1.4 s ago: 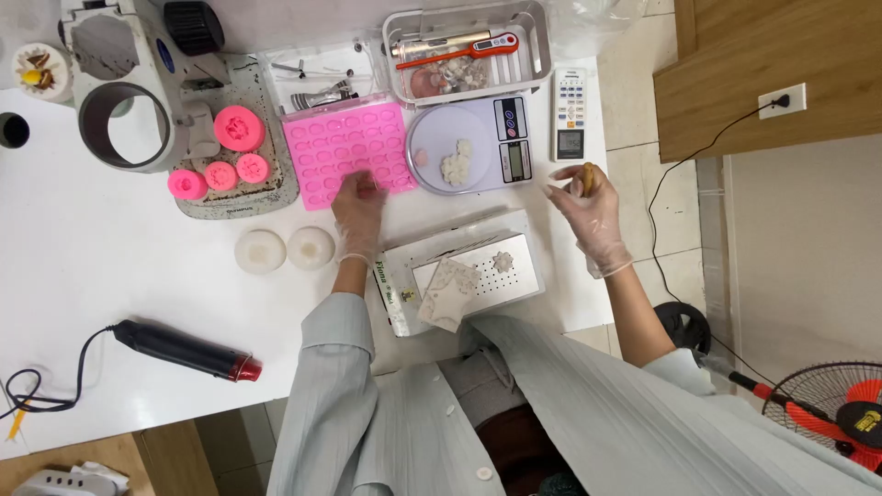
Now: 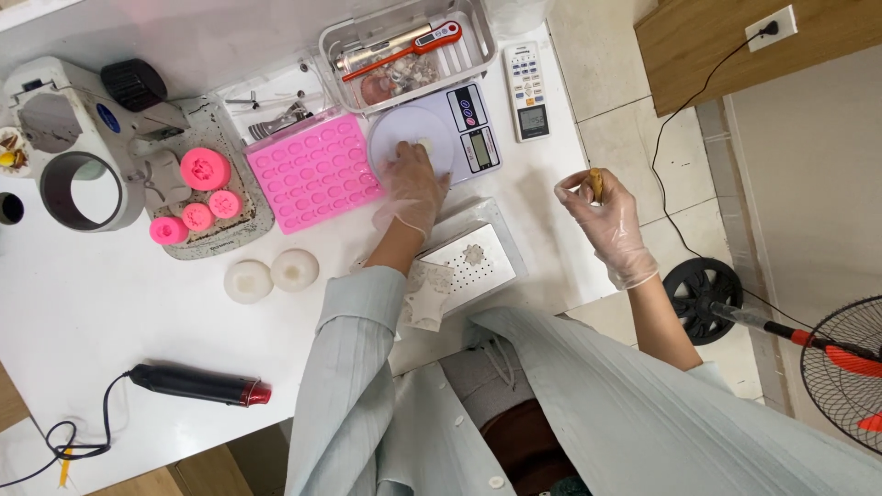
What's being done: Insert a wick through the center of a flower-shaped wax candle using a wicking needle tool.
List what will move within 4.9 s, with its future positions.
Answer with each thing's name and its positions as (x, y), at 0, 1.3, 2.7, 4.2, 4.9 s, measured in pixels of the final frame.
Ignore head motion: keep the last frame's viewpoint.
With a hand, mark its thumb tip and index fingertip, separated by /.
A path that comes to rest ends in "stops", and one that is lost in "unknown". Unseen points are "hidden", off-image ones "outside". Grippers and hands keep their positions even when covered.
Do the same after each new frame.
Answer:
white flower-shaped wax candle: hidden (388, 179) (448, 388) (418, 372) (381, 320)
wooden-handled wicking needle: (595, 185) (602, 197) outside (565, 364) (515, 356)
left hand: (448, 177)/(416, 152) (382, 174)/(382, 165) (430, 394)/(440, 310) (365, 384)/(380, 272) (344, 326)/(361, 248)
right hand: (558, 194)/(566, 192) (573, 200)/(575, 204) outside/(572, 447) (552, 371)/(573, 349) (492, 353)/(520, 346)

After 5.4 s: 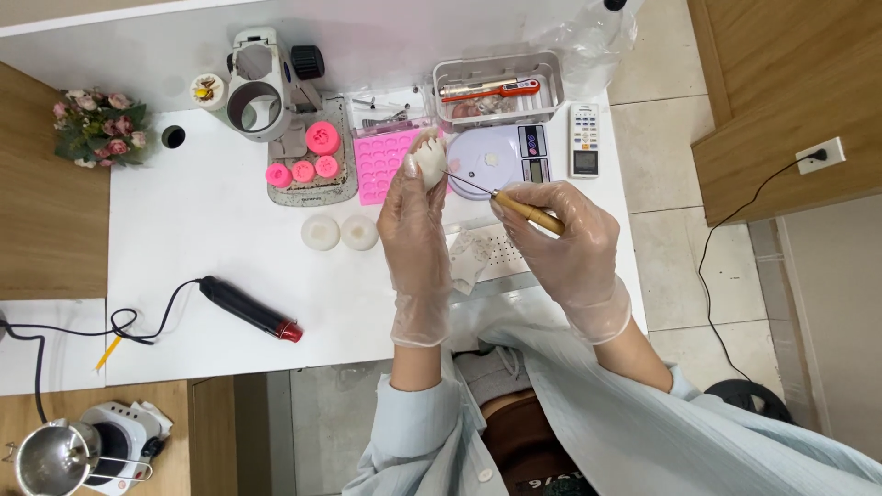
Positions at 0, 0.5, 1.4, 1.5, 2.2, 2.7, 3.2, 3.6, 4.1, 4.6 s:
left hand: (405, 167)/(425, 139) (404, 170)/(427, 144) (412, 173)/(433, 147) (412, 172)/(433, 146) (419, 173)/(439, 148) stops

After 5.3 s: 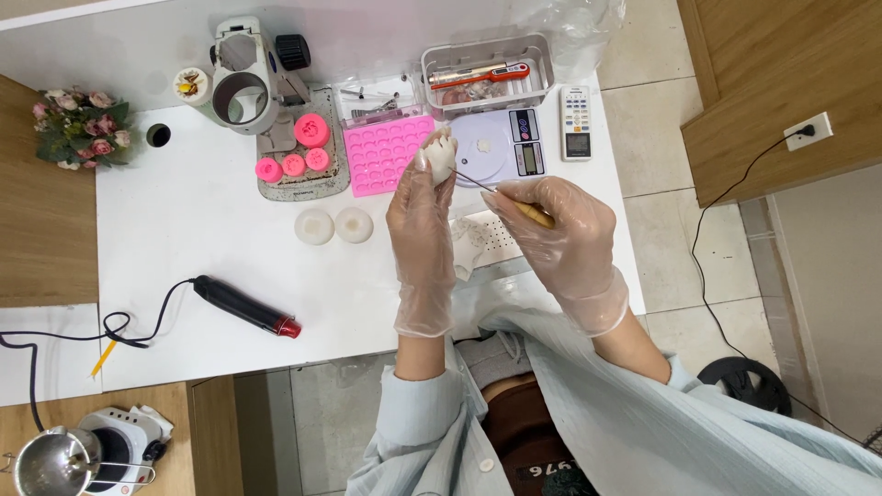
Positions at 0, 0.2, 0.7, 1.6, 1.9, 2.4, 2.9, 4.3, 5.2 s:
white flower-shaped wax candle: (441, 157) (446, 162) (458, 173) (464, 163) (431, 158) (418, 165) (398, 172) (480, 132) (490, 120)
wooden-handled wicking needle: (510, 200) (516, 202) (526, 195) (535, 191) (512, 183) (496, 190) (470, 211) (542, 187) (548, 179)
left hand: (416, 165)/(436, 140) (422, 166)/(443, 140) (430, 175)/(454, 152) (438, 168)/(460, 142) (409, 162)/(426, 140) (400, 170)/(416, 149) (378, 179)/(396, 156) (464, 138)/(478, 118) (470, 120)/(488, 102)
right hand: (491, 199)/(509, 191) (499, 195)/(516, 196) (514, 205)/(547, 179) (552, 207)/(570, 182) (539, 200)/(548, 179) (519, 209)/(527, 197) (488, 230)/(500, 219) (551, 208)/(568, 204) (549, 198)/(578, 200)

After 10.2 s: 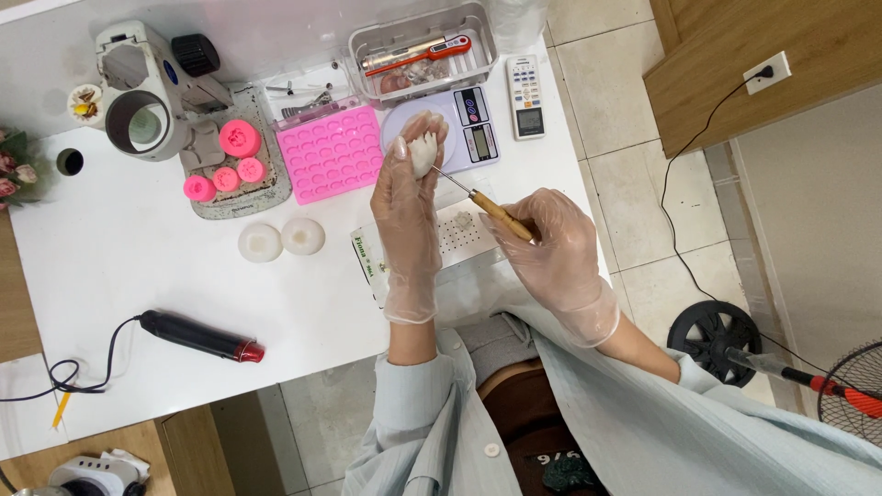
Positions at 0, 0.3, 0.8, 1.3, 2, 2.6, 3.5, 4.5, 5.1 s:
left hand: (395, 148)/(424, 120) (396, 147)/(425, 118) (395, 148)/(424, 120) (399, 148)/(425, 121) (401, 149)/(428, 121) (405, 149)/(432, 120) (408, 146)/(434, 119) (417, 144)/(441, 118) (416, 144)/(440, 119)

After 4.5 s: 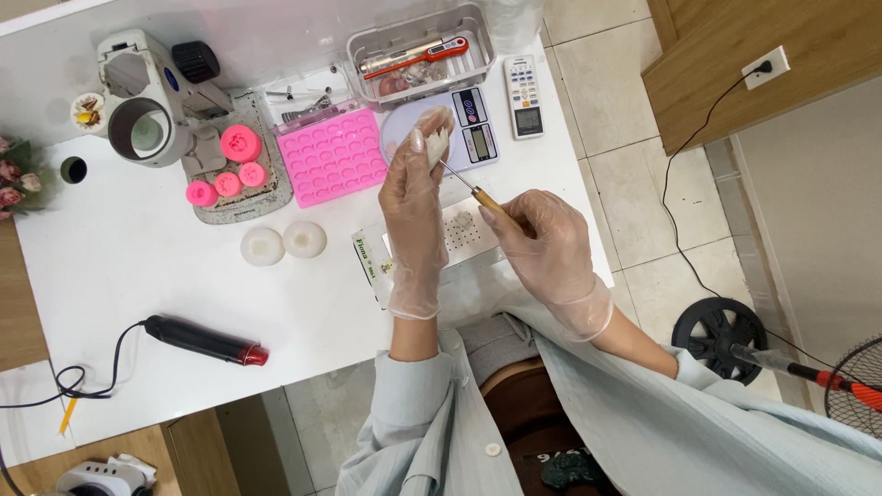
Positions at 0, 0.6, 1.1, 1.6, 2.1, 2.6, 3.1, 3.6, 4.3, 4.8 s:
left hand: (413, 143)/(436, 117) (412, 143)/(435, 118) (408, 147)/(434, 121) (412, 150)/(434, 124) (406, 153)/(429, 127) (403, 155)/(424, 128) (399, 153)/(420, 127) (407, 149)/(428, 122) (415, 153)/(435, 127) (417, 153)/(439, 128)
right hand: (485, 212)/(507, 223) (487, 210)/(506, 222) (482, 216)/(512, 224) (482, 215)/(511, 220) (475, 216)/(507, 226) (471, 212)/(495, 222) (466, 216)/(497, 226) (466, 211)/(497, 220) stops

